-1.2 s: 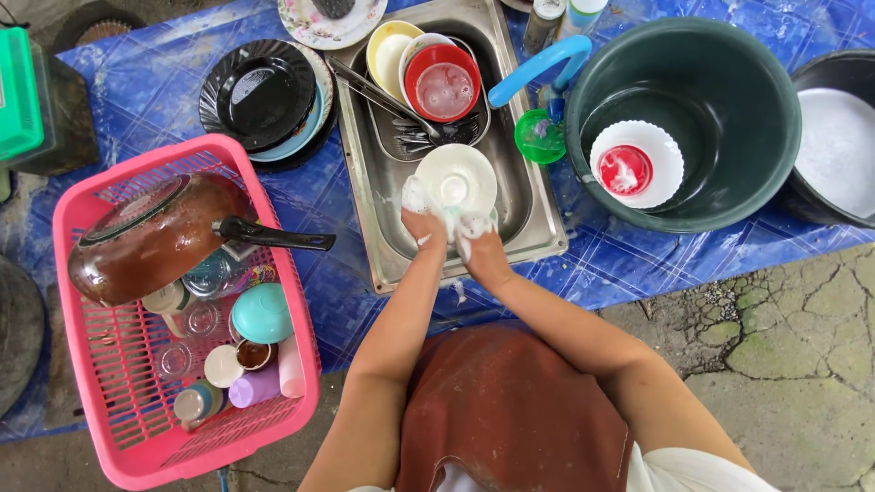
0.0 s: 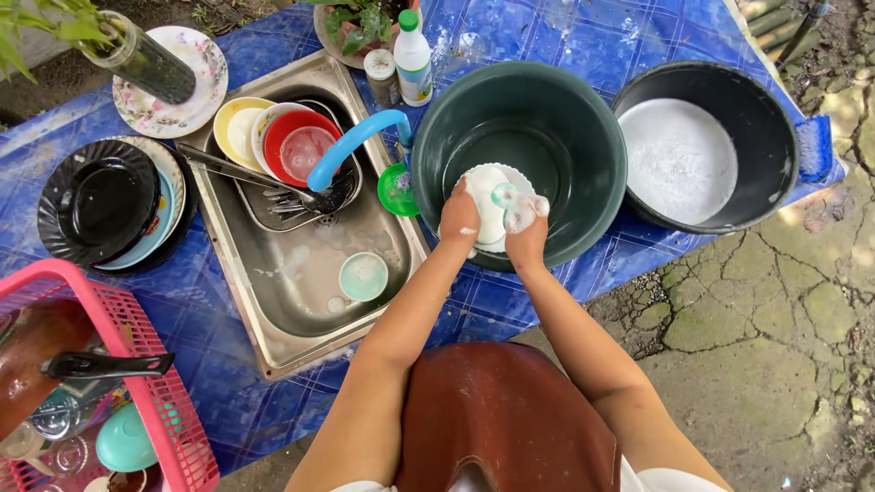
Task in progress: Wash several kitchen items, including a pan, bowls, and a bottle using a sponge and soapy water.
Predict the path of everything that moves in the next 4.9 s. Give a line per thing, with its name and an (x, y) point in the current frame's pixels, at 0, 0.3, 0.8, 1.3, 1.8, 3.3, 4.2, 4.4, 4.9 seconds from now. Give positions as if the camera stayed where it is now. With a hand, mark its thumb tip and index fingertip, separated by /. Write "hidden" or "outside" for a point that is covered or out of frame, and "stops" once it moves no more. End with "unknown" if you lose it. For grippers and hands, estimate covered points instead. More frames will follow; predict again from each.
white bowl: (487, 202) (477, 201) (466, 196) stops
green soapy sponge: (511, 202) (494, 199) (361, 244) (308, 208) (316, 179) (333, 249) (326, 243) stops
left hand: (469, 198)/(465, 173) (469, 205)/(468, 180) (370, 244)/(367, 228) (324, 216)/(321, 203) (332, 189)/(332, 181) (349, 219)/(348, 207) (326, 174)/(355, 177) (330, 166)/(343, 176) (334, 183)/(334, 172)
right hand: (513, 208)/(510, 195) (499, 209)/(494, 191) (390, 246)/(377, 230) (340, 218)/(329, 205) (339, 197)/(330, 184) (378, 194)/(400, 162) (311, 152)/(303, 155) (290, 201)/(296, 174) (354, 179)/(362, 183)

